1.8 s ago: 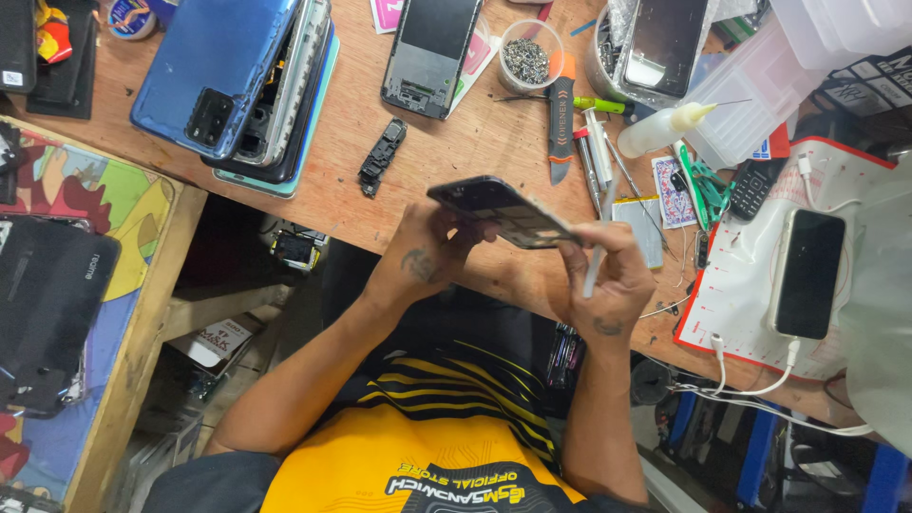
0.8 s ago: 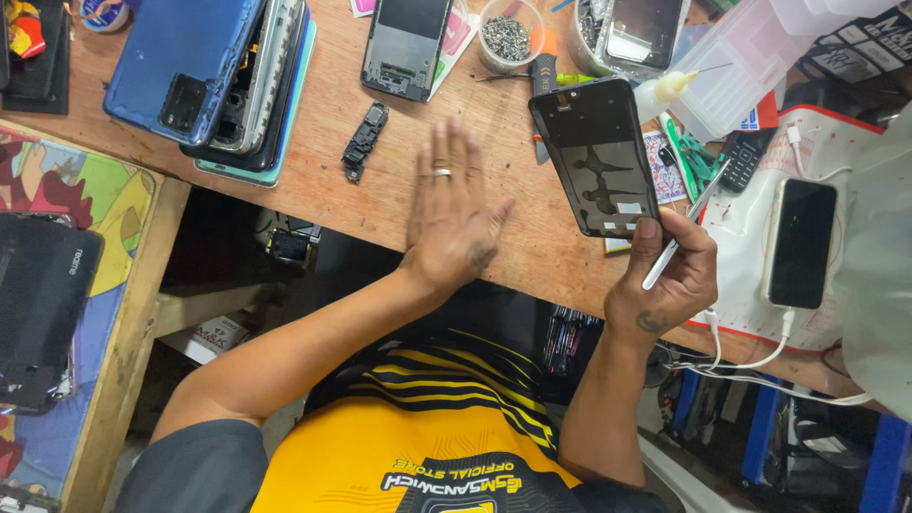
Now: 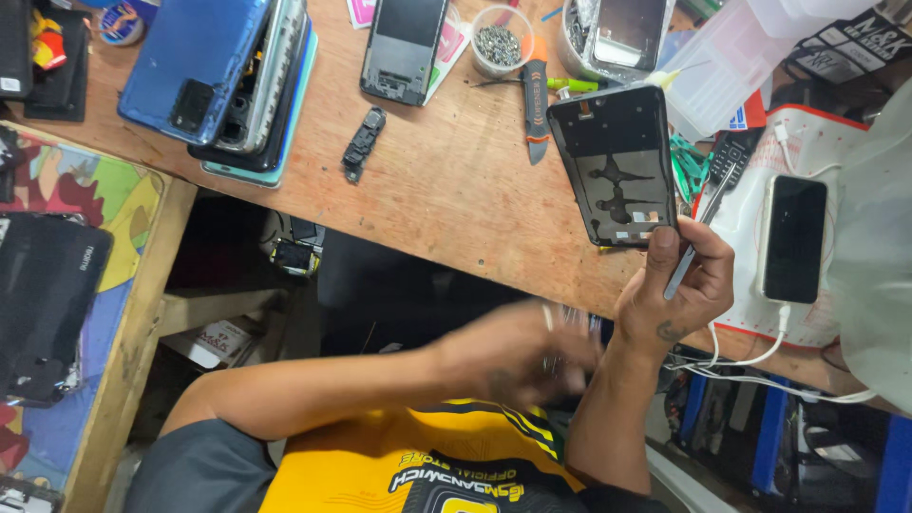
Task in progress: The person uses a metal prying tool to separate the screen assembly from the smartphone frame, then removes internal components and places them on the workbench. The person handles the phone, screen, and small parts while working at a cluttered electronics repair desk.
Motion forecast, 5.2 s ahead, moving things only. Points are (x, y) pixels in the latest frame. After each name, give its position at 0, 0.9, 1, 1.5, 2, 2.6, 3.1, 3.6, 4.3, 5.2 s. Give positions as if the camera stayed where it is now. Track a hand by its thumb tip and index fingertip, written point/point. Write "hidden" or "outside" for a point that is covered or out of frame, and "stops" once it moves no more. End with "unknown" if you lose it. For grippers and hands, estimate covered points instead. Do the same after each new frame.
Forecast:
gray metal phone midframe: (616, 167) (555, 149) (550, 144) (537, 145) (540, 164) (461, 158) (464, 170) (465, 166) stops
metal tweezers pry tool: (701, 231) (609, 224) (601, 219) (580, 235) (597, 241) (527, 209) (578, 237) (535, 225) (514, 230) (512, 223)
left hand: (564, 382)/(579, 356) (541, 234)/(507, 210) (546, 234)/(524, 217) (514, 219)/(517, 214) (522, 235)/(526, 233) (465, 216)/(432, 162) (502, 230)/(477, 164) (504, 232)/(475, 150) stops
right hand: (664, 232)/(680, 229) (587, 222)/(601, 212) (573, 224)/(588, 210) (561, 210)/(566, 201) (573, 194)/(571, 215) (541, 234)/(540, 213) (571, 229)/(562, 217) (532, 243)/(536, 207) (523, 263)/(516, 227) (523, 257)/(514, 222)

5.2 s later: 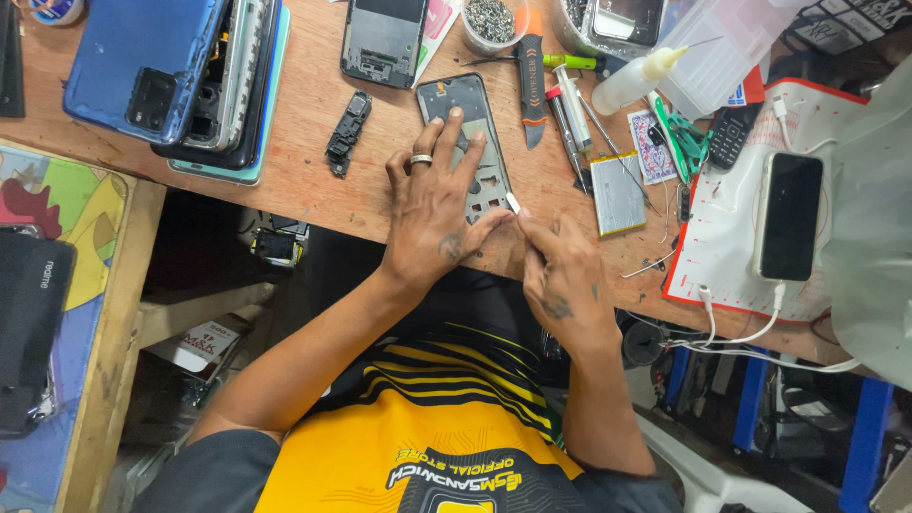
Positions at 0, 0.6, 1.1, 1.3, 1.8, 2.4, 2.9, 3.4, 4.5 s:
gray metal phone midframe: (466, 148) (466, 149) (465, 148) (466, 148) (466, 147) (464, 146) (467, 150) (465, 151) (452, 166)
metal tweezers pry tool: (519, 212) (510, 195) (506, 174) (509, 184) (505, 155) (500, 143) (505, 159) (496, 121) (528, 152)
left hand: (506, 219)/(477, 135) (504, 222)/(478, 137) (502, 222)/(476, 134) (500, 222)/(469, 131) (502, 222)/(465, 124) (496, 221)/(467, 124) (496, 224)/(465, 126) (500, 225)/(469, 124) (487, 204)/(476, 194)
right hand: (530, 247)/(521, 212) (517, 229)/(511, 193) (515, 206)/(508, 175) (516, 218)/(511, 185) (513, 188)/(507, 156) (512, 181)/(505, 150) (516, 194)/(506, 156) (510, 154)/(501, 123) (520, 165)/(526, 149)

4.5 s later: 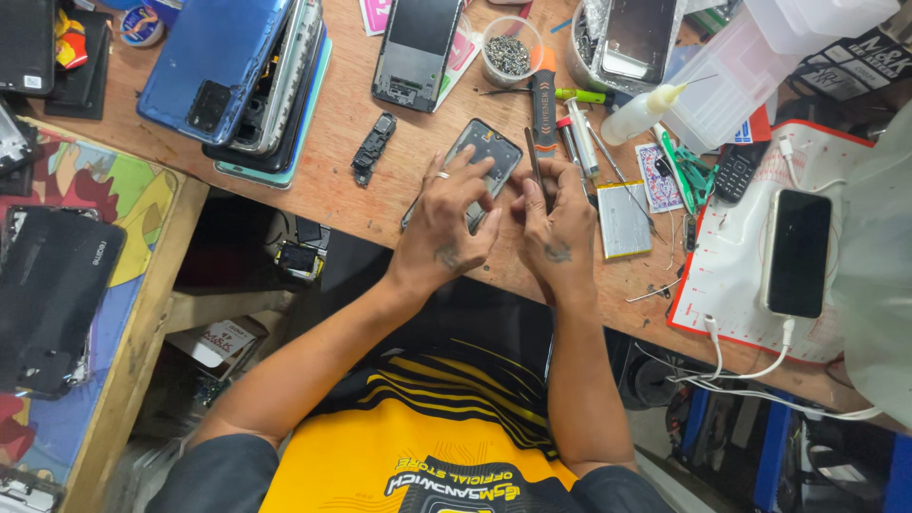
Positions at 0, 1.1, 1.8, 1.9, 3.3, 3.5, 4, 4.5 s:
gray metal phone midframe: (465, 175) (437, 172) (432, 186) (442, 180) (250, 246) outside outside outside
metal tweezers pry tool: (536, 167) (538, 188) stops
left hand: (495, 212)/(486, 202) (434, 187)/(440, 164) (397, 217)/(405, 197) (399, 224)/(398, 199) (330, 254)/(359, 228) (335, 254)/(353, 234) (296, 260)/(312, 247) (251, 174)/(183, 157)
right hand: (527, 178)/(534, 164) (461, 234)/(455, 196) (439, 232)/(467, 190) (443, 224)/(462, 194) (350, 285)/(336, 250) (107, 447)/(20, 450) outside (228, 315)/(202, 301)

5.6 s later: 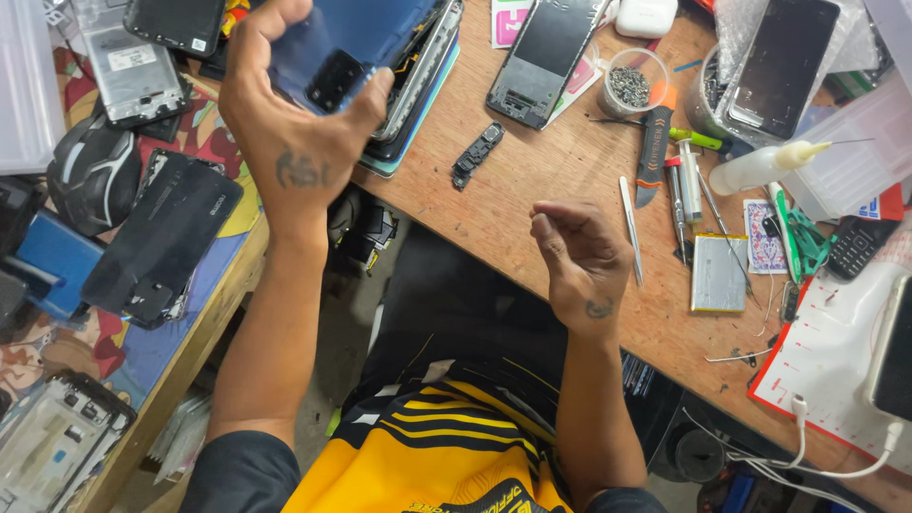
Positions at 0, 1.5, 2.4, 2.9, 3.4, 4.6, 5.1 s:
blue smartphone: (349, 40) (556, 199) (580, 203) (578, 206) (606, 233) stops
black phone chassis with circuit board: (543, 60) (543, 60) (552, 47) (546, 46) (534, 109) (138, 434) (138, 434)
left hand: (388, 80)/(317, 16) (534, 212)/(536, 168) (557, 102)/(525, 29) (558, 82)/(534, 37) (493, 181)/(528, 153) (490, 207)/(510, 189) (576, 264)/(575, 225)
right hand: (537, 224)/(541, 210) (538, 252)/(580, 206) (553, 249)/(604, 201) (549, 248)/(609, 200) (545, 203)/(554, 169) (94, 445)/(71, 440) (589, 252)/(625, 207)

